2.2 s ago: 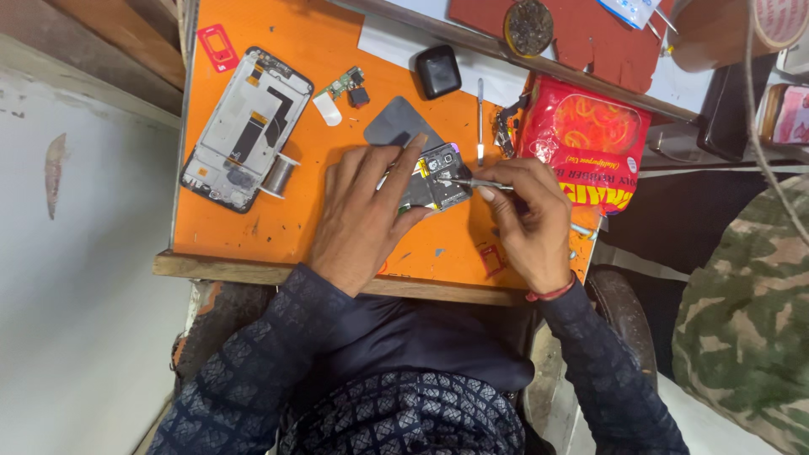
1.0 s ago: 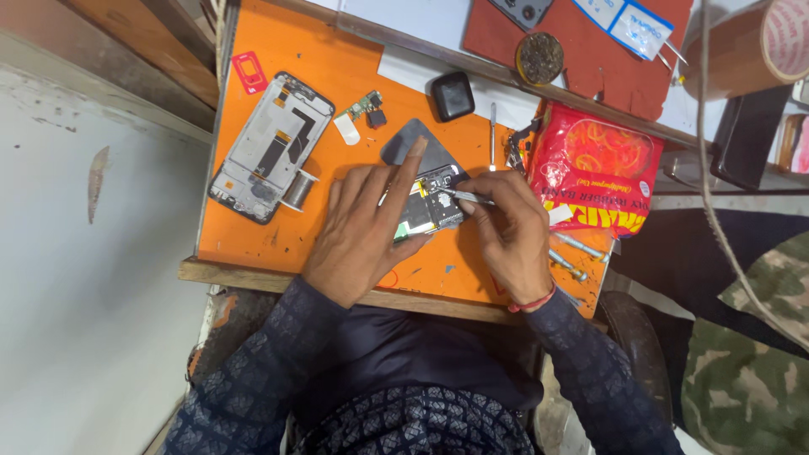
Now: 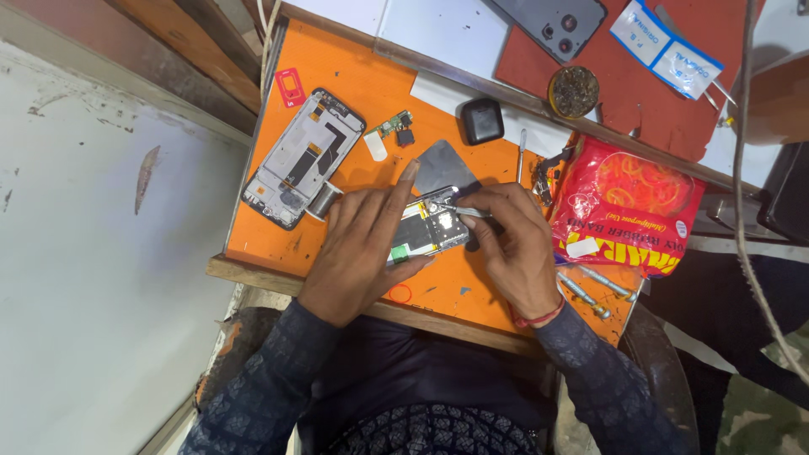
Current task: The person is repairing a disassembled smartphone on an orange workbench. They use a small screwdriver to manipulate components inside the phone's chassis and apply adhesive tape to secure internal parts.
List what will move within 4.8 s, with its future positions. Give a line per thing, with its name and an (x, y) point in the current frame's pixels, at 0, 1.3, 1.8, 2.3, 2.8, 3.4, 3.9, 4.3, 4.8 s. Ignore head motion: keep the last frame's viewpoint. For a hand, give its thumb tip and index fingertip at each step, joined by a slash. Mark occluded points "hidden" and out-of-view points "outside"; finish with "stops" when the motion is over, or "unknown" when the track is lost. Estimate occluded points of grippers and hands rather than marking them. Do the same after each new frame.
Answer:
opened smartphone chassis with battery: (421, 226) (419, 228) (419, 228) (420, 228) (421, 226) (421, 225) (414, 227) (412, 228) (408, 237)
small silver screwdriver with red cap: (471, 212) (470, 209) (468, 213) (470, 213) (513, 198) (489, 212) (477, 211) (483, 199) hidden
left hand: (429, 266)/(408, 169) (428, 261)/(399, 162) (426, 262)/(400, 165) (425, 262)/(398, 164) (427, 262)/(397, 162) (429, 264)/(401, 165) (424, 266)/(398, 166) (426, 266)/(394, 164) (424, 269)/(390, 167)
right hand: (469, 219)/(465, 203) (468, 214)/(466, 201) (466, 216)/(464, 203) (468, 218)/(464, 205) (519, 202)/(519, 191) (495, 220)/(490, 208) (490, 217)/(482, 206) (500, 217)/(471, 202) (472, 218)/(454, 200)

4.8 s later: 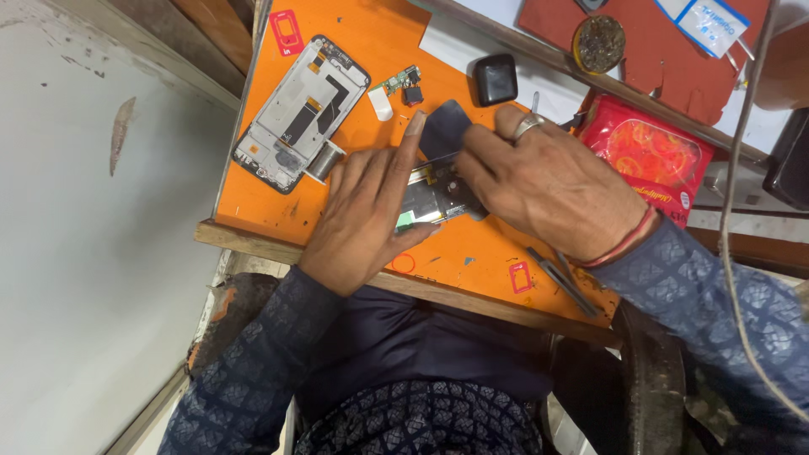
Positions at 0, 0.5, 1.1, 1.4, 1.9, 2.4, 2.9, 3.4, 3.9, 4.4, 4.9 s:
opened smartphone chassis with battery: (423, 197) (429, 198) (427, 198) (428, 199) (428, 197) (431, 193) (426, 196) (430, 192) (439, 190) stops
small silver screwdriver with red cap: hidden hidden hidden hidden hidden (523, 160) (503, 194) (492, 199) (504, 197) (541, 199) (524, 225)
left hand: (435, 233)/(411, 118) (436, 232)/(413, 116) (435, 236)/(415, 120) (436, 236)/(414, 119) (436, 234)/(416, 116) (436, 234)/(416, 116) (432, 191)/(392, 96) (431, 184)/(386, 94) (444, 202)/(402, 103) (442, 193)/(399, 93) (432, 183)/(418, 99)
right hand: (492, 179)/(474, 159) (484, 181)/(465, 155) (499, 173)/(465, 140) (501, 178)/(466, 147) (503, 180)/(467, 147) (531, 181)/(493, 154) (503, 203)/(499, 183) (491, 209)/(487, 192) (508, 206)/(503, 188) (541, 212)/(545, 193) (524, 230)/(522, 217)

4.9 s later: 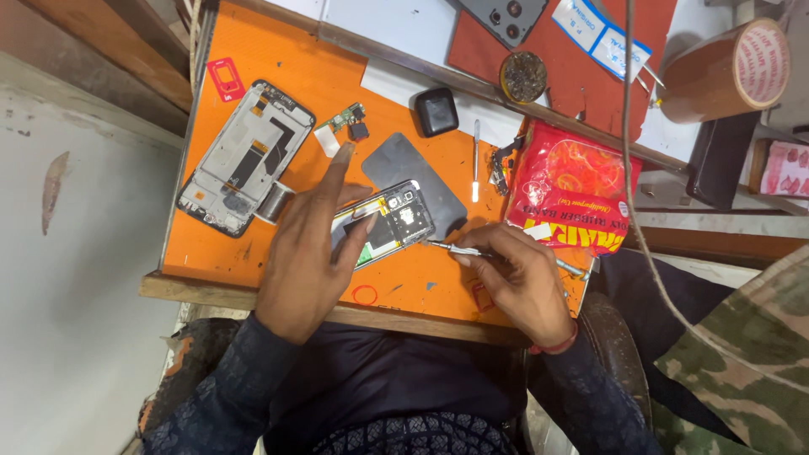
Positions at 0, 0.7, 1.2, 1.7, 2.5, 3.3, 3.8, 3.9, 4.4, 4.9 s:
small silver screwdriver with red cap: (469, 250) (468, 245) (464, 249) (438, 247) hidden hidden hidden hidden hidden (474, 242)
left hand: (371, 223)/(343, 146) (392, 270)/(371, 165) (394, 269)/(367, 165) (392, 270)/(365, 166) (380, 270)/(356, 164) (384, 272)/(353, 166) (386, 273)/(359, 164) stops
right hand: (470, 255)/(466, 242) (466, 253)/(467, 241) (466, 252)/(465, 241) (465, 255)/(444, 243) (438, 279)/(400, 255) (452, 285)/(398, 237) (451, 276)/(401, 238) (456, 273)/(403, 234) (461, 271)/(409, 232) (470, 249)/(467, 234)

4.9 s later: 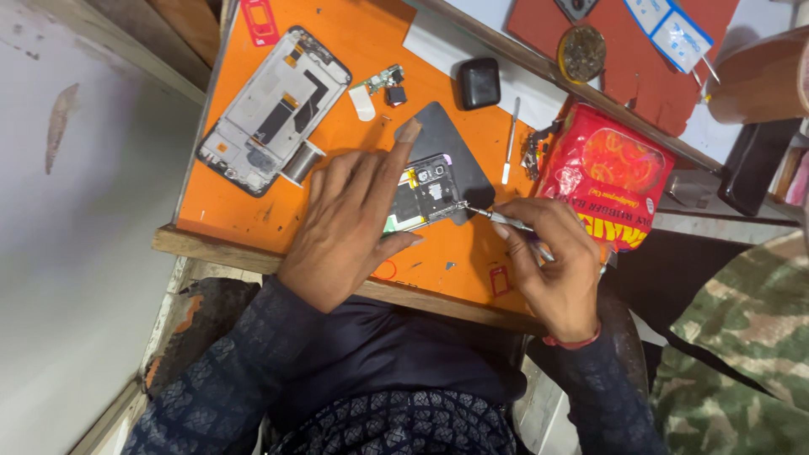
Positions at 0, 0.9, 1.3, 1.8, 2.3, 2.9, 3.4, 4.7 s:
small silver screwdriver with red cap: (508, 221) (478, 239) (520, 220) (503, 228) (501, 227) (496, 226) (492, 229) (483, 225)
left hand: (416, 245)/(405, 126) (432, 219)/(414, 130) (422, 209)/(396, 121) (427, 243)/(433, 143) stops
right hand: (502, 228)/(502, 212) (474, 244)/(473, 228) (515, 226)/(517, 213) (500, 235)/(502, 224) (497, 233)/(502, 220) (492, 237)/(501, 227) (494, 240)/(493, 231) (497, 241)/(495, 235)

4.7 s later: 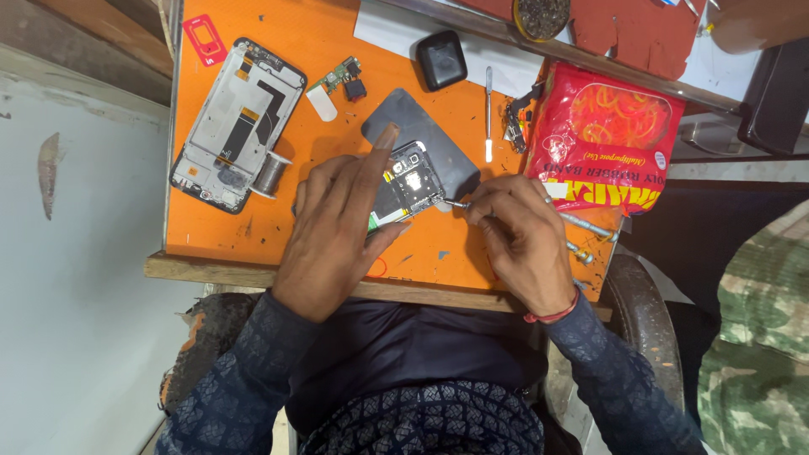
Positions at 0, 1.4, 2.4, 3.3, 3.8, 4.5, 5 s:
opened smartphone chassis with battery: (398, 187) (398, 186) (423, 172) (390, 184) (388, 183) stops
small silver screwdriver with red cap: (465, 206) (480, 203) (501, 189) (373, 150) (364, 153) (333, 169) (335, 166)
left hand: (404, 233)/(386, 133) (404, 231)/(386, 132) (414, 226)/(378, 121) (360, 236)/(295, 128) (362, 233)/(296, 130) (362, 235)/(304, 133) (362, 234)/(295, 128)
right hand: (482, 220)/(478, 215) (482, 210)/(486, 199) (501, 194)/(502, 180) (382, 158)/(369, 109) (372, 157)/(349, 111) (343, 176)/(307, 126) (352, 173)/(309, 127)

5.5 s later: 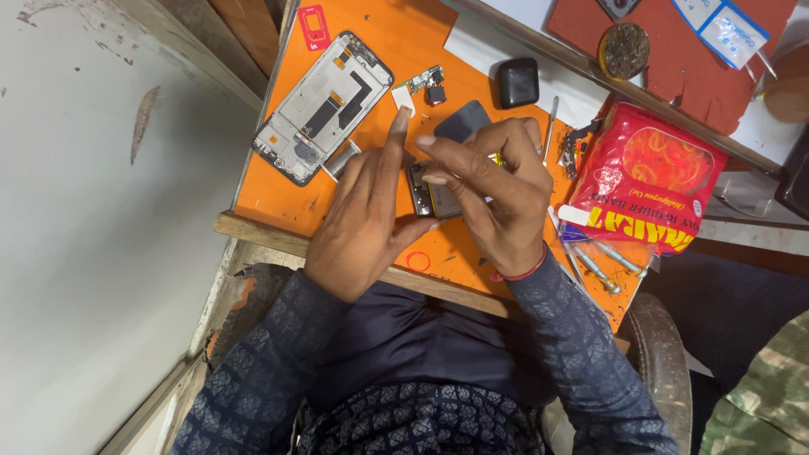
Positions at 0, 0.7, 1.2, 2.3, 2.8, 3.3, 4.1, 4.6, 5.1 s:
opened smartphone chassis with battery: (450, 188) (449, 188) (451, 186) (456, 184) (466, 183) (466, 183) (462, 181) (448, 183) (442, 187)
small silver screwdriver with red cap: (432, 166) (431, 167) (429, 163) (475, 142) (515, 148) (508, 153) (509, 150) (461, 140) (418, 159)
left hand: (437, 228)/(396, 117) (426, 229)/(394, 115) (426, 227)/(395, 118) (426, 203)/(390, 102) (402, 170)/(479, 99) (425, 169)/(458, 75) (425, 188)/(392, 74) (414, 205)/(391, 101) (415, 204)/(385, 105)
right hand: (450, 171)/(429, 125) (456, 175)/(425, 125) (437, 176)/(434, 132) (467, 148)/(509, 101) (496, 155)/(547, 111) (487, 159)/(534, 112) (487, 155)/(536, 114) (446, 148)/(482, 101) (411, 169)/(415, 130)

